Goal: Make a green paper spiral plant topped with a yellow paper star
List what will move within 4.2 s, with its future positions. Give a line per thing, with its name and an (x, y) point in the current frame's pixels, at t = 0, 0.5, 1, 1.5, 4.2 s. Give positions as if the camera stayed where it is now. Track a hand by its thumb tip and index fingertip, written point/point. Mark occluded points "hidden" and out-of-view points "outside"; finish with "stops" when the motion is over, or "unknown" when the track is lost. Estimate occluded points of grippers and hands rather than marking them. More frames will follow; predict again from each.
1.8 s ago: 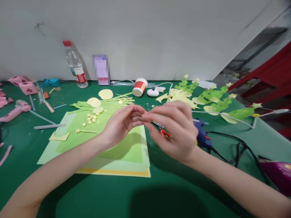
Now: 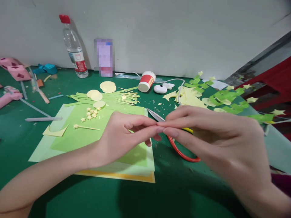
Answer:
left hand: (163, 128)/(168, 138) (157, 121)/(157, 129) (149, 121)/(148, 123) (150, 124)/(149, 109) (147, 118)/(143, 119)
right hand: (161, 127)/(161, 136) (159, 120)/(152, 125) (153, 108)/(154, 112) (147, 118)/(147, 126) (171, 90)/(164, 90)

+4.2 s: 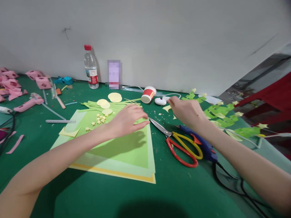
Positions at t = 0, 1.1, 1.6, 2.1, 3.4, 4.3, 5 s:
long green paper strip: hidden hidden hidden hidden hidden (122, 98) (139, 87)
left hand: (150, 123)/(147, 124) (180, 97)/(188, 93) unknown
right hand: (170, 102)/(165, 102) (185, 101)/(162, 91) unknown

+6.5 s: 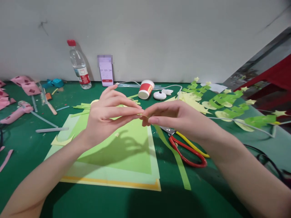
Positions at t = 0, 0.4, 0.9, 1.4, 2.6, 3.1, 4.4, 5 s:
long green paper strip: (172, 149) (184, 149) (186, 149) (174, 152) (173, 149) (174, 152) (184, 160) (186, 155)
left hand: (138, 117)/(143, 118) (141, 135)/(150, 123) (140, 131)/(149, 128) (140, 126)/(143, 128) (143, 128)/(145, 133) (143, 129)/(136, 134) (143, 132)/(136, 136) (148, 134)/(149, 137)
right hand: (146, 121)/(139, 121) (148, 122)/(141, 125) (147, 126)/(142, 129) (145, 135)/(135, 130) (143, 134)/(136, 131) (141, 141)/(135, 135) (141, 141)/(138, 138) (142, 137)/(140, 135)

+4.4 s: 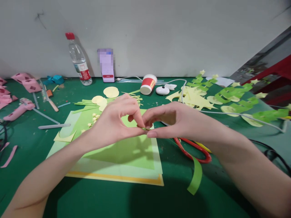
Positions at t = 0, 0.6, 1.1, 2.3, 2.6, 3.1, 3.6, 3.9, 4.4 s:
long green paper strip: (190, 155) (192, 150) (181, 155) (180, 157) (170, 156) (186, 160) (179, 160) (170, 161) (158, 150)
left hand: (146, 127)/(138, 131) (151, 129)/(152, 132) (150, 127)/(149, 130) (149, 125)/(154, 126) (153, 129)/(141, 130) (151, 130)/(150, 136) (150, 127)/(147, 129) (151, 130)/(150, 138) (144, 121)/(137, 125)
right hand: (143, 136)/(140, 133) (145, 132)/(143, 130) (147, 137)/(137, 128) (149, 136)/(138, 126) (143, 134)/(139, 131) (144, 130)/(142, 131) (141, 128)/(140, 129) (142, 133)/(141, 133) (134, 124)/(132, 124)

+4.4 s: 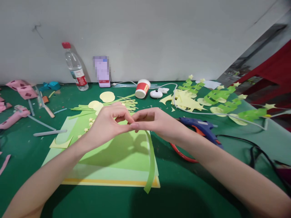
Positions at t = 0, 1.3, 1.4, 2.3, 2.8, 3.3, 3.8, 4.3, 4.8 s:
long green paper strip: (151, 153) (155, 159) (153, 153) (159, 145) (154, 144) (174, 162) (153, 147) (154, 151) (154, 149)
left hand: (138, 124)/(132, 129) (142, 132)/(139, 136) (143, 129)/(135, 131) (144, 128)/(144, 129) (137, 125)/(130, 129) (144, 135)/(144, 139) (149, 133)/(126, 134) (145, 133)/(143, 134) (143, 131)/(129, 134)
right hand: (128, 128)/(127, 128) (134, 135)/(133, 135) (134, 138)/(131, 134) (137, 132)/(137, 131) (134, 134)/(131, 131) (135, 139)/(134, 136) (130, 138)/(130, 135) (138, 135)/(137, 134) (136, 145)/(129, 136)

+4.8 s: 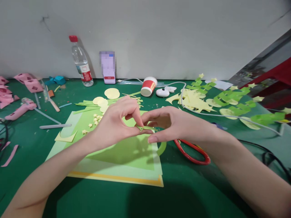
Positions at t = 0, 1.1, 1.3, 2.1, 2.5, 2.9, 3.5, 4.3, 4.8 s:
long green paper strip: (163, 147) (170, 154) (174, 152) (171, 150) (165, 147) (165, 143) (179, 139) (160, 139) (157, 142)
left hand: (151, 128)/(137, 130) (155, 132)/(150, 131) (155, 132)/(139, 132) (152, 129)/(152, 132) (154, 131)/(138, 133) (152, 127)/(136, 131) (155, 133)/(158, 134) (152, 128)/(140, 130) (151, 131)/(145, 133)
right hand: (144, 142)/(136, 132) (153, 145)/(141, 133) (146, 136)/(141, 135) (148, 138)/(141, 133) (142, 136)/(140, 135) (137, 136)/(138, 135) (147, 132)/(146, 135) (142, 132)/(140, 133) (143, 132)/(142, 134)

